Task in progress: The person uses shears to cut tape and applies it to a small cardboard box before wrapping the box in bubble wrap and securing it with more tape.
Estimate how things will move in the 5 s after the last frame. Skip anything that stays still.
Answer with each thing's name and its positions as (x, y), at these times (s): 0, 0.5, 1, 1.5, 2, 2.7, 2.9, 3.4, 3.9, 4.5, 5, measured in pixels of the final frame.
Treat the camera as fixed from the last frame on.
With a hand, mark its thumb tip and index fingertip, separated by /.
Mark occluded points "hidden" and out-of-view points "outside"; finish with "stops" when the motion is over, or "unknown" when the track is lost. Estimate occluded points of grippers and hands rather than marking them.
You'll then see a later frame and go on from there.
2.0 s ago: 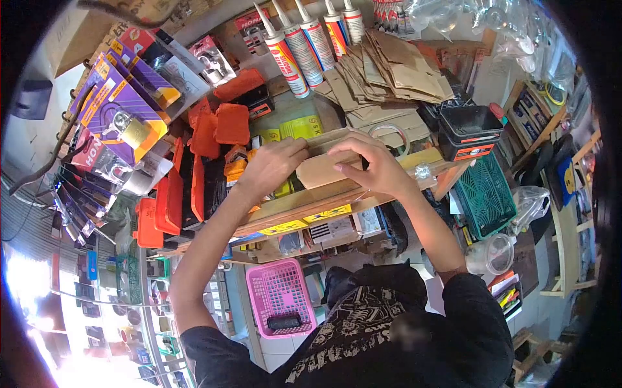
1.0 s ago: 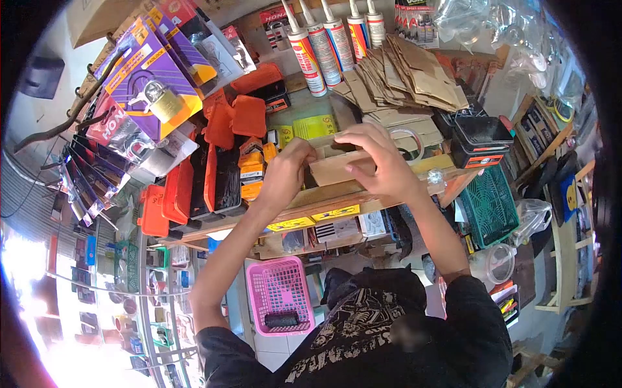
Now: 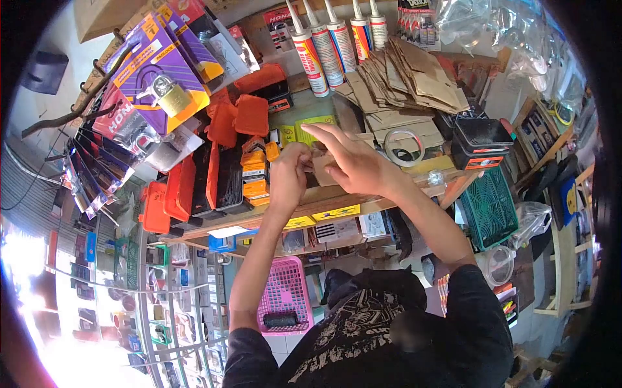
small brown cardboard box: (330, 165) (332, 165) (333, 166) (336, 165) (340, 163) (347, 162) (353, 164) stops
left hand: (298, 158)/(307, 152) (305, 152)/(305, 154) (315, 149)/(315, 155) (315, 147)/(316, 158) (315, 157)/(316, 151) (320, 155)/(316, 138) (356, 167)/(352, 138) (356, 175)/(358, 147) (357, 176)/(357, 144) (359, 177)/(357, 148) (359, 176)/(361, 144)
right hand: (333, 167)/(308, 125) (335, 166)/(310, 124) (334, 168)/(313, 142) (336, 164)/(321, 145) (351, 159)/(345, 136) (358, 158)/(376, 127) (360, 166)/(376, 137) (391, 157)/(392, 144) (373, 151)/(378, 138) stops

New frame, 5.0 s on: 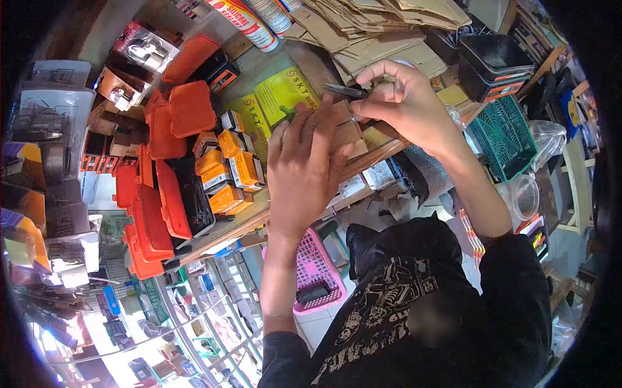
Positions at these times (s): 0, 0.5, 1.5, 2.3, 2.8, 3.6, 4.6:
left hand: (350, 146)/(339, 101) (350, 146)/(338, 109) (345, 144)/(344, 117) (347, 144)/(341, 126) (347, 147)/(344, 119) (347, 162)/(344, 115) (342, 162)/(342, 116)
right hand: (355, 110)/(355, 85) (355, 110)/(351, 79) (356, 113)/(362, 102) (355, 152)/(353, 123) (356, 157)/(361, 134) (368, 143)/(357, 117) (364, 142)/(356, 116)

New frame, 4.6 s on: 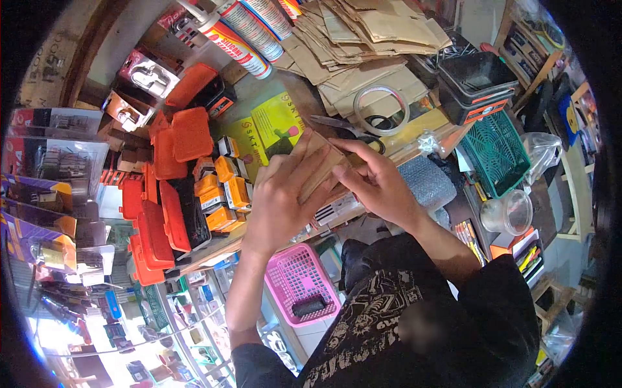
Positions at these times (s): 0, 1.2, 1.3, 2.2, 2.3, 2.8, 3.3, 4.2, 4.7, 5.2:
left hand: (321, 189)/(319, 148) (330, 183)/(319, 145) (325, 185)/(318, 148) (327, 183)/(321, 142) (328, 179)/(318, 140) (331, 182)/(320, 147) (325, 186)/(326, 148) (319, 191)/(319, 141) (323, 185)/(323, 141) (335, 199)/(326, 137)
right hand: (337, 172)/(334, 146) (333, 171)/(326, 146) (333, 173)/(327, 148) (330, 179)/(331, 141) (332, 181)/(331, 147) (331, 183)/(336, 144) (329, 181)/(337, 142) (331, 192)/(346, 138) (334, 172)/(330, 135) (330, 169)/(327, 131)

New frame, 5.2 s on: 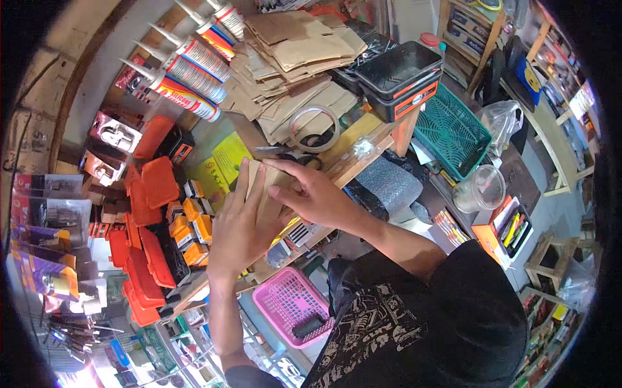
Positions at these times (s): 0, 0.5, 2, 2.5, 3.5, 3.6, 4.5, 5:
small brown cardboard box: (267, 192) (264, 192) (262, 193) (265, 192) (264, 191) (264, 191) (259, 177) (251, 176)
left hand: (285, 218)/(263, 166) (284, 218)/(256, 164) (276, 212)/(264, 167) (275, 212)/(263, 166) (277, 210)/(262, 166) (277, 209)/(263, 166) (252, 168)/(227, 156) (245, 202)/(213, 182)
right hand: (269, 193)/(265, 160) (269, 195)/(264, 167) (272, 194)/(272, 163) (272, 198)/(268, 166) (270, 196)/(267, 164) (270, 197)/(266, 165) (329, 147)/(326, 134) (330, 169)/(323, 158)

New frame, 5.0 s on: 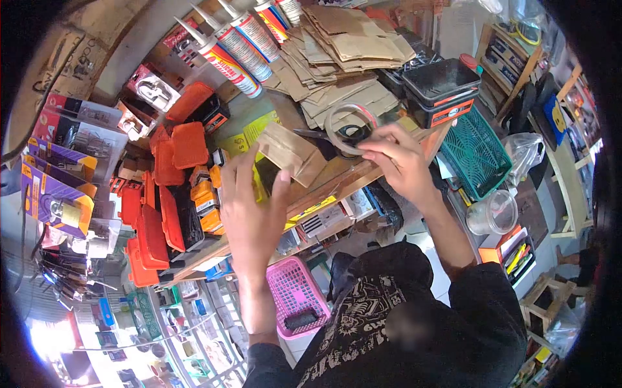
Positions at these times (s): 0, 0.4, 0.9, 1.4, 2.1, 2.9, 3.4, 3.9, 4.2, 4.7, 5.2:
roll of clear tape: (351, 129) (338, 172) (317, 197) (323, 203) (330, 227) (271, 308) (290, 354) (286, 375) (285, 366) (267, 370) (273, 375)
black-handled shears: (327, 135) (327, 135) (327, 135) (327, 135) (327, 135) (327, 135) (327, 135) (341, 132) (354, 128) (369, 159) (295, 346)
left hand: (285, 173)/(256, 148) (313, 207)/(287, 171) (318, 236)/(296, 212) (305, 222)/(302, 225) (332, 233)/(327, 227) (259, 304)/(258, 290) (275, 339)/(281, 334) (272, 356)/(279, 353) (267, 350)/(275, 346) (246, 361)/(264, 349) (263, 360)/(266, 355)
right hand: (367, 159)/(363, 148) (361, 205)/(352, 195) (337, 235)/(328, 221) (333, 241)/(328, 225) (342, 239)/(341, 231) (265, 308)/(268, 305) (302, 366)/(284, 330) (347, 136)/(342, 121) (361, 134)/(350, 117) (387, 196)/(392, 138) (327, 362)/(299, 322)

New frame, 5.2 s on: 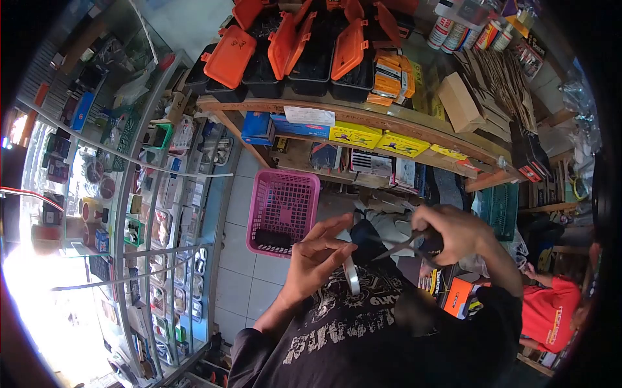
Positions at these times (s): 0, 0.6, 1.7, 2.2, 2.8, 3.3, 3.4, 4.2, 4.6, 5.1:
roll of clear tape: (351, 275) (352, 284) (355, 289) (358, 290) (368, 291) (373, 298) (375, 301) (373, 295) (377, 279) (359, 252)
black-handled shears: (408, 243) (374, 254) (374, 262) (375, 264) (385, 267) (387, 276) (387, 280) (395, 274) (449, 228) (506, 146)
left hand: (349, 250)/(356, 246) (338, 257)/(352, 254) (352, 257)/(363, 248) (351, 256)/(362, 257) (366, 256)/(375, 257) (373, 270)/(381, 264) (372, 278)/(382, 270) (363, 246)/(381, 231) (368, 263)/(374, 225) (372, 270)/(349, 204)
right hand: (422, 274)/(419, 221) (397, 282)/(389, 230) (399, 282)/(393, 235) (403, 288)/(395, 235) (412, 292)/(406, 237) (413, 310)/(409, 248) (414, 314)/(407, 249) (421, 300)/(420, 246) (453, 252)/(473, 206) (502, 156)/(515, 155)

